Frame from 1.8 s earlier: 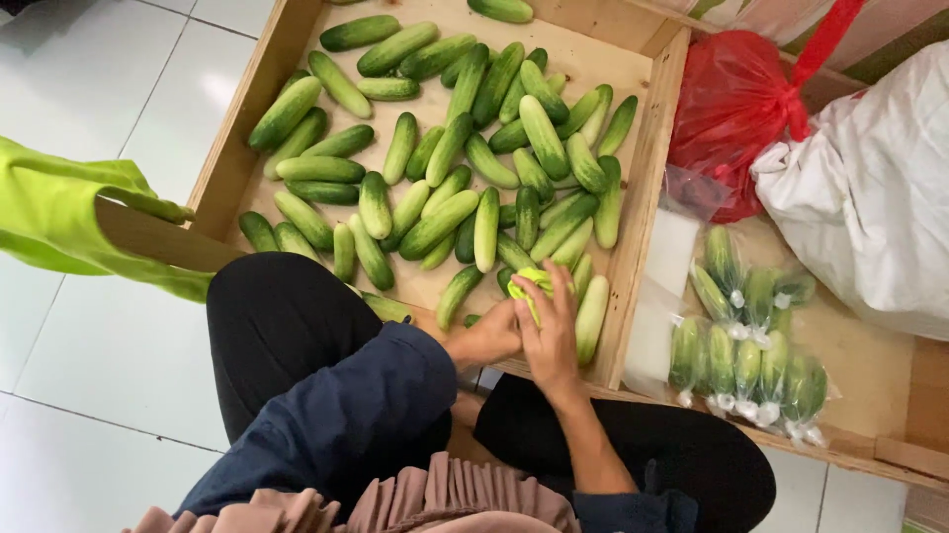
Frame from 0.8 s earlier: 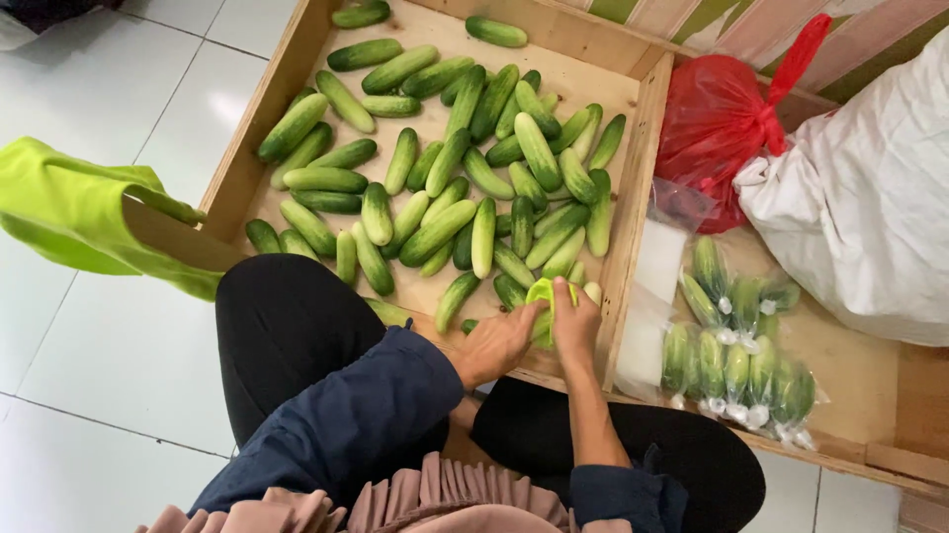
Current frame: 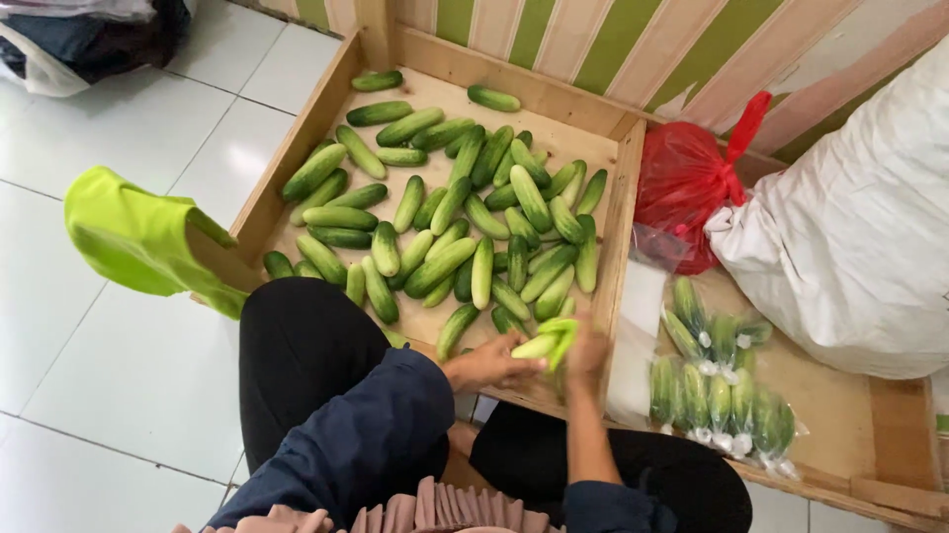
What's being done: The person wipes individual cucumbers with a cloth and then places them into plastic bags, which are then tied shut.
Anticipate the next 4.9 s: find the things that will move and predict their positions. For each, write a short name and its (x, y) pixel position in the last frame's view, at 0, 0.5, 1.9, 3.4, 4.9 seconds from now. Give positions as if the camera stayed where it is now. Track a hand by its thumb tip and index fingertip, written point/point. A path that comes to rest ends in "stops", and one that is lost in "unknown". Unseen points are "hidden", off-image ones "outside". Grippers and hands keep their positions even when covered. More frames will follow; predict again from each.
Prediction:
small lime-green wiping cloth: (560, 339) (534, 321) (556, 335) (557, 351) (561, 321)
pale green cucumber: (537, 346) (521, 359) (528, 356) (537, 357) (534, 331)
left hand: (545, 368)/(532, 354) (523, 337)/(535, 343) (538, 338)/(538, 339) (533, 330)/(542, 332) (526, 324)/(535, 333)
right hand: (583, 311)/(565, 327) (535, 317)/(534, 309) (578, 315)/(569, 324) (566, 321)/(559, 334) (577, 321)/(586, 301)

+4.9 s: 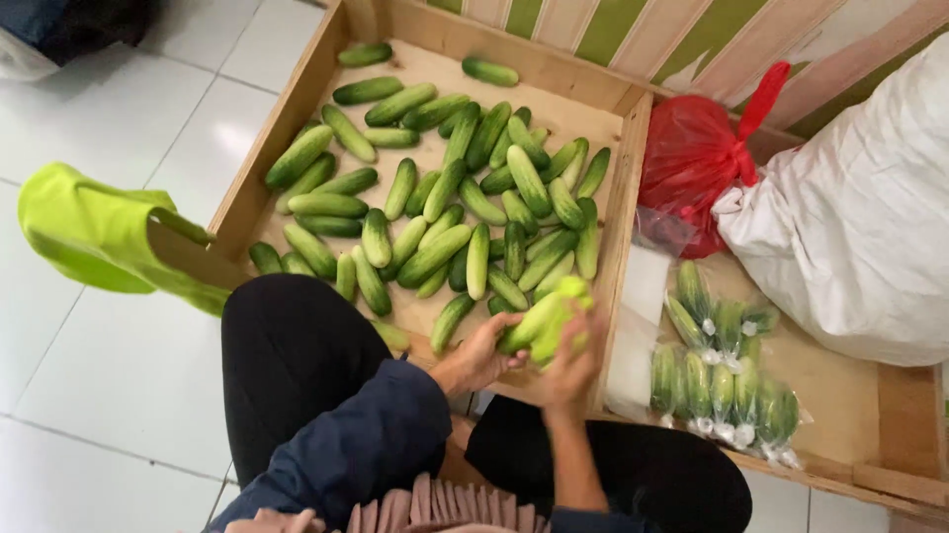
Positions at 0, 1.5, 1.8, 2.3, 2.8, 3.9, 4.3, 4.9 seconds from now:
small lime-green wiping cloth: (558, 318) (546, 311) (544, 319) (546, 319) (540, 378) (551, 357) stops
pale green cucumber: (531, 324) (526, 337) (534, 343) (517, 358) (539, 343) (678, 385) (650, 395) (613, 378)
clear plastic bag: hidden hidden hidden hidden hidden (632, 333) (650, 330) (561, 292)
left hand: (523, 317)/(532, 326) (545, 355)/(537, 310) (541, 371)/(541, 318) (516, 372)/(513, 304) (533, 368)/(541, 291) (632, 326)/(632, 325) (656, 330)/(652, 324) (539, 202)/(532, 191)
right hand: (574, 320)/(585, 297) (541, 309)/(547, 297) (564, 304)/(554, 312) (528, 316)/(524, 311) (541, 346)/(546, 350) (696, 357)/(701, 348) (641, 354)/(656, 337) (593, 328)/(588, 333)

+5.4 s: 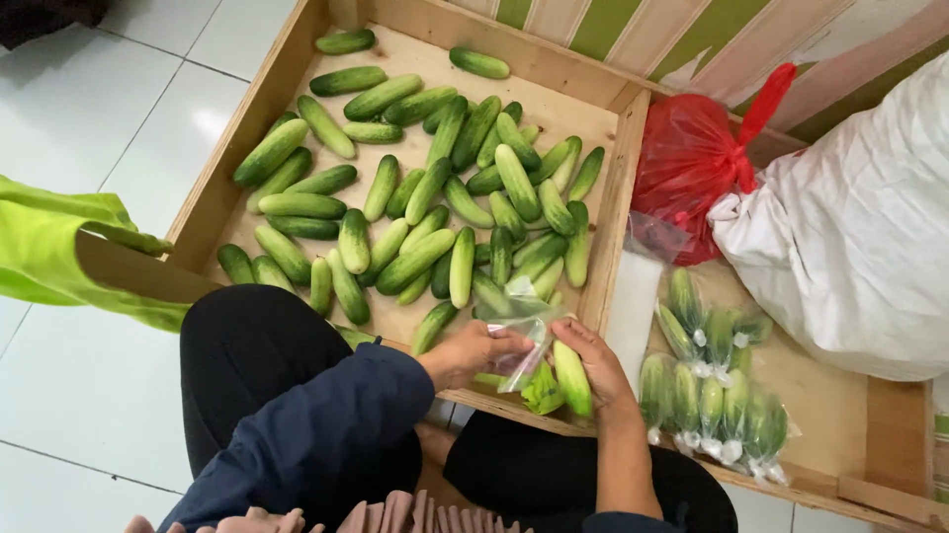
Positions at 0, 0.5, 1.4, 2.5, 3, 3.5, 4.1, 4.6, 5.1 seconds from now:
pale green cucumber: (572, 376) (586, 359) (559, 395) (595, 380) (571, 378) (600, 349) (577, 359) (586, 352) (547, 371)
clear plastic bag: (523, 329) (511, 318) (523, 340) (539, 349) (526, 348) (528, 340) (525, 350) (536, 358) (534, 374)
left hand: (534, 346)/(531, 348) (519, 300)/(514, 306) (507, 283)/(522, 299) (519, 349)/(524, 342) (520, 337)/(523, 331) (516, 331)/(515, 322) (522, 344)/(513, 336) (539, 343)/(548, 356) (554, 349)/(560, 364)
right hand: (556, 326)/(553, 334) (625, 325)/(588, 327) (536, 378)/(543, 381) (650, 352)/(579, 326) (558, 343)/(558, 323) (591, 347)/(608, 316) (576, 367)/(573, 350) (588, 357)/(628, 322) (577, 328)/(568, 293)

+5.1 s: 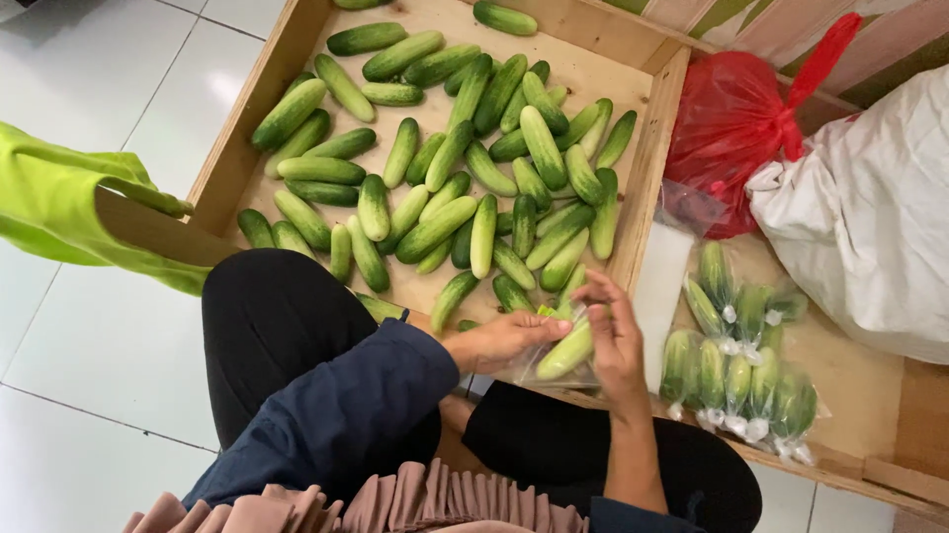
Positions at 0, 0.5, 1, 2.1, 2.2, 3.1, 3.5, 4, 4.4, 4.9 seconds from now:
pale green cucumber: (569, 349) (555, 321) (541, 350) (577, 344) (587, 354) (547, 360) (538, 367) (520, 313) (526, 318) (574, 302)
clear plastic bag: (556, 352) (521, 317) (541, 345) (564, 358) (572, 360) (579, 327) (582, 323) (517, 255) (529, 259) (618, 261)
left hand: (577, 328)/(583, 343) (561, 294)/(573, 307) (564, 287)/(589, 289) (567, 382)/(575, 376) (568, 384)/(583, 370) (579, 369)/(590, 347) (579, 348)/(584, 345) (529, 252)/(538, 265) (534, 260)/(550, 271) (549, 334)/(562, 304)
right hand: (603, 306)/(593, 270) (572, 314)/(592, 280) (585, 308)/(581, 310) (629, 296)/(620, 298) (654, 293)/(643, 294) (608, 294)/(603, 292) (624, 288)/(616, 289) (557, 316)/(561, 313) (526, 327)/(537, 320) (580, 301)/(587, 298)

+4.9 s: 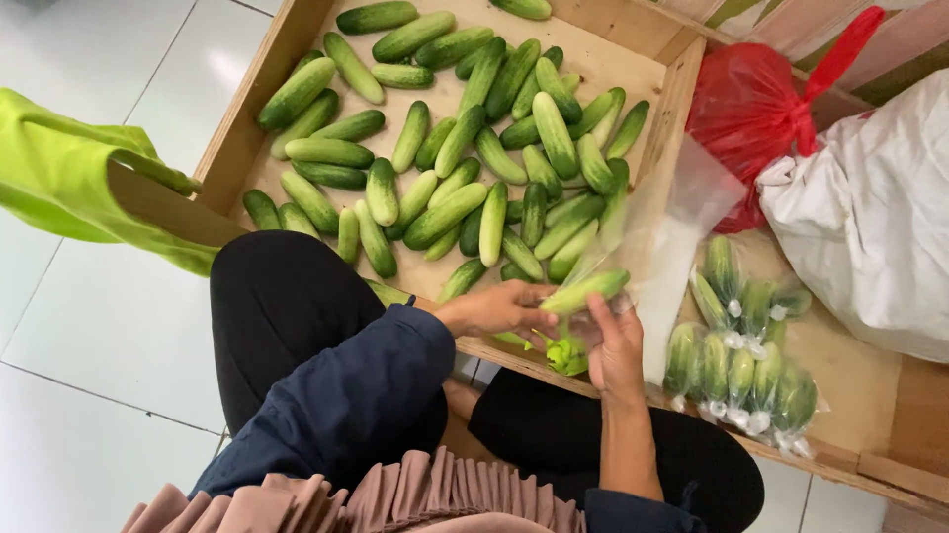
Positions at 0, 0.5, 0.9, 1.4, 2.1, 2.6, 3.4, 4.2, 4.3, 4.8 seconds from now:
pale green cucumber: (584, 292) (581, 302) (587, 305) (557, 310) (529, 298) (515, 322) (507, 372) (508, 368) (518, 365) (509, 361)
clear plastic bag: (630, 252) (617, 250) (618, 257) (579, 256) (516, 250) (549, 263) (555, 346) (543, 346) (552, 343) (530, 349)
left hand: (558, 323)/(571, 294) (542, 313)/(546, 318) (560, 303)/(573, 286) (553, 277)/(565, 292) (523, 236)/(535, 249) (551, 270)/(556, 279) (581, 363)/(556, 371) (569, 339)/(545, 361) (572, 311)/(558, 352) (562, 331)/(557, 349)
right hand: (591, 290)/(598, 288) (578, 297)/(581, 288) (585, 300)/(589, 287) (551, 309)/(563, 283) (551, 325)/(557, 308) (563, 325)/(560, 304) (634, 292)/(626, 295) (567, 307)/(569, 307) (601, 299)/(598, 300) (702, 296)/(689, 292)

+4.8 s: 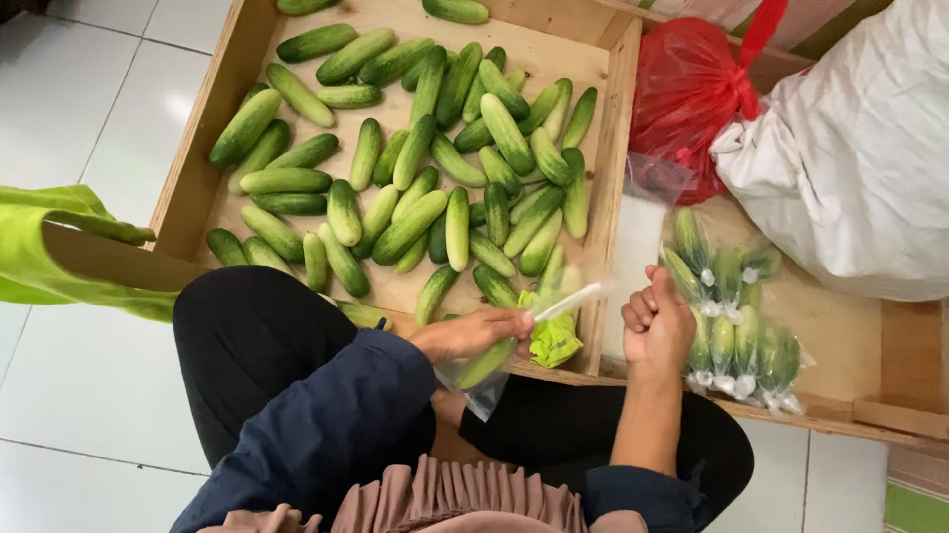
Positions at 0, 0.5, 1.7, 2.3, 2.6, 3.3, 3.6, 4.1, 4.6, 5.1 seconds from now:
pale green cucumber: (485, 363) (498, 362) (491, 367) (469, 354) (479, 350) (500, 341) (509, 337) (507, 338) (499, 339) (491, 340)
clear plastic bag: (504, 348) (516, 347) (515, 347) (486, 356) (494, 351) (510, 333) stops
left hand: (532, 326)/(530, 344) (544, 311)/(537, 344) (543, 333)/(540, 355) (536, 332)/(504, 357) (534, 333)/(510, 353) (537, 309)/(548, 288) (529, 298)/(537, 291) (526, 309)/(517, 302) (529, 316)/(523, 311) (526, 312)/(514, 309)
right hand: (661, 271)/(648, 269) (574, 282)/(578, 306) (662, 277)/(657, 269) (532, 353)/(531, 355) (547, 347)/(550, 357) (547, 297)/(543, 307) (533, 314)/(528, 309) (530, 310)/(526, 303) (531, 313)/(528, 311) (530, 323)/(553, 287)

